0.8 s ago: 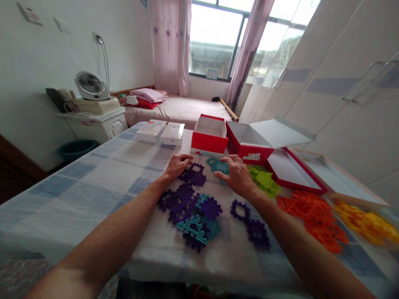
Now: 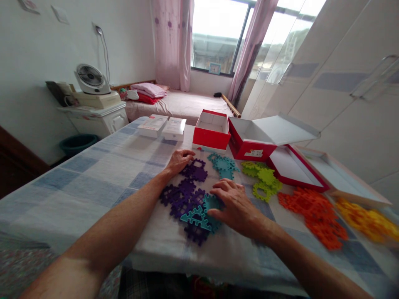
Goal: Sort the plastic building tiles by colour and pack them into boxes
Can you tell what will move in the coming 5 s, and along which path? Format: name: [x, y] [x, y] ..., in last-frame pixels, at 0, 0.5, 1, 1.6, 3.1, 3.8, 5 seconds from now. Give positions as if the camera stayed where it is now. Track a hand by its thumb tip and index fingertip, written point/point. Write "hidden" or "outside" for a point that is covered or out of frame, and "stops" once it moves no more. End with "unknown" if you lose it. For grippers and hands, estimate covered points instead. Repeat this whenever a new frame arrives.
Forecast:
solid purple square tile: [221, 198] [229, 197] [226, 198] [226, 198] [226, 198] [231, 197] hidden
teal triangular tile: [196, 218] [196, 218] [201, 219] [228, 157] hidden hidden hidden
teal toothed tile: [212, 203] [216, 202] [207, 216] [224, 161] hidden hidden hidden
pile of purple tiles: [184, 199] [184, 199] [184, 199] [184, 199] [204, 212] [216, 207] [222, 215]
left hand: [192, 157]/[196, 155] [192, 157]/[196, 155] [193, 157]/[196, 156] [192, 156]/[196, 155] [184, 236]/[196, 187] [202, 170]/[203, 160] [167, 274]/[203, 214]
right hand: [210, 212]/[210, 196] [217, 198]/[211, 193] [201, 223]/[196, 218] [227, 157]/[226, 152] [244, 243]/[250, 203] [225, 241]/[230, 203] [222, 183]/[219, 182]

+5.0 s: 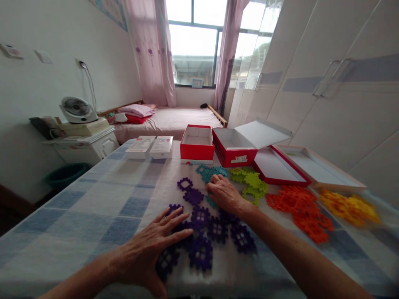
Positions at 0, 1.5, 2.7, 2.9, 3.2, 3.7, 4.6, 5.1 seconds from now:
pile of purple tiles: [203, 231] [205, 231] [211, 228] [211, 227] [212, 227] [217, 226] [220, 224] [220, 226]
left hand: outside/[193, 231] [202, 201]/[200, 188] [185, 260]/[197, 202] [182, 255]/[198, 207] [183, 234]/[202, 210] [181, 220]/[200, 208] [196, 223]/[215, 214] [210, 208]/[210, 194]
right hand: [211, 195]/[209, 194] [204, 264]/[203, 220] [235, 240]/[236, 214] [234, 240]/[235, 215] [234, 240]/[235, 216] [235, 242]/[234, 216] [235, 241]/[234, 215] [237, 247]/[235, 213]

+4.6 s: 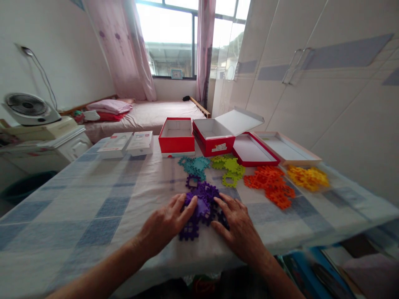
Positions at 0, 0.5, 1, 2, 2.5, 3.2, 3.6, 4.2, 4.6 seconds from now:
pile of purple tiles: [201, 208] [200, 210] [198, 210] [201, 215] stops
left hand: [178, 211]/[196, 199] [190, 195]/[191, 182] [192, 183]/[192, 178] [204, 190]/[211, 188] [198, 185]/[207, 182] [196, 180]/[204, 180] [195, 180]/[204, 180] [194, 180]/[204, 182] [194, 182]/[203, 184]
right hand: [215, 220]/[214, 198] [217, 225]/[214, 196] [215, 227]/[214, 196] [216, 222]/[221, 192] [218, 221]/[219, 194] [193, 169]/[200, 161] [197, 167]/[202, 159] [205, 161]/[207, 151] [299, 164]/[313, 159]

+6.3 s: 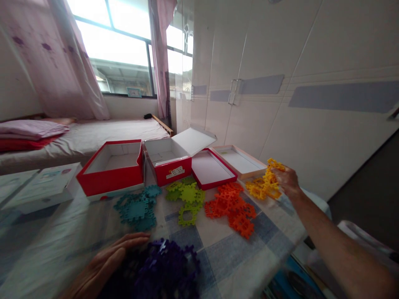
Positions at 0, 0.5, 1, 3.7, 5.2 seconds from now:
bunch of yellow tiles: [257, 189] [257, 189] [258, 186] hidden [247, 166]

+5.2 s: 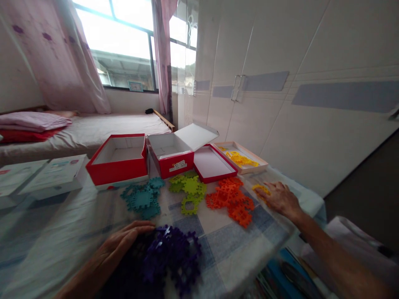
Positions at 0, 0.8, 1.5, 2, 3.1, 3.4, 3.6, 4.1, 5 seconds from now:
bunch of yellow tiles: hidden [262, 189] [244, 157] hidden hidden hidden hidden hidden hidden
bunch of orange tiles: [230, 195] [230, 195] [230, 195] [225, 194] [237, 173] [219, 154] [209, 165] stops

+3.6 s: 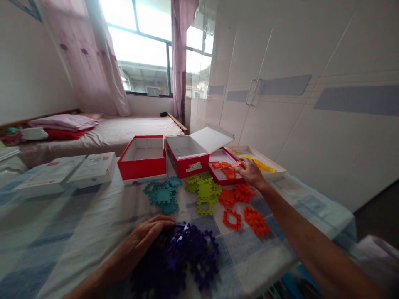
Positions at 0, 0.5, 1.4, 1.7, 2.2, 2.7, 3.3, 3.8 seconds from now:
orange toothed tile: [248, 178] [250, 179] [253, 181] [253, 175] [230, 170] stops
right hand: [233, 166]/[238, 159] [240, 179]/[246, 169] [250, 183]/[248, 177] [249, 174]/[247, 171] [225, 176]/[227, 164] [226, 178]/[226, 165] [228, 178]/[227, 165] [227, 176]/[229, 172]

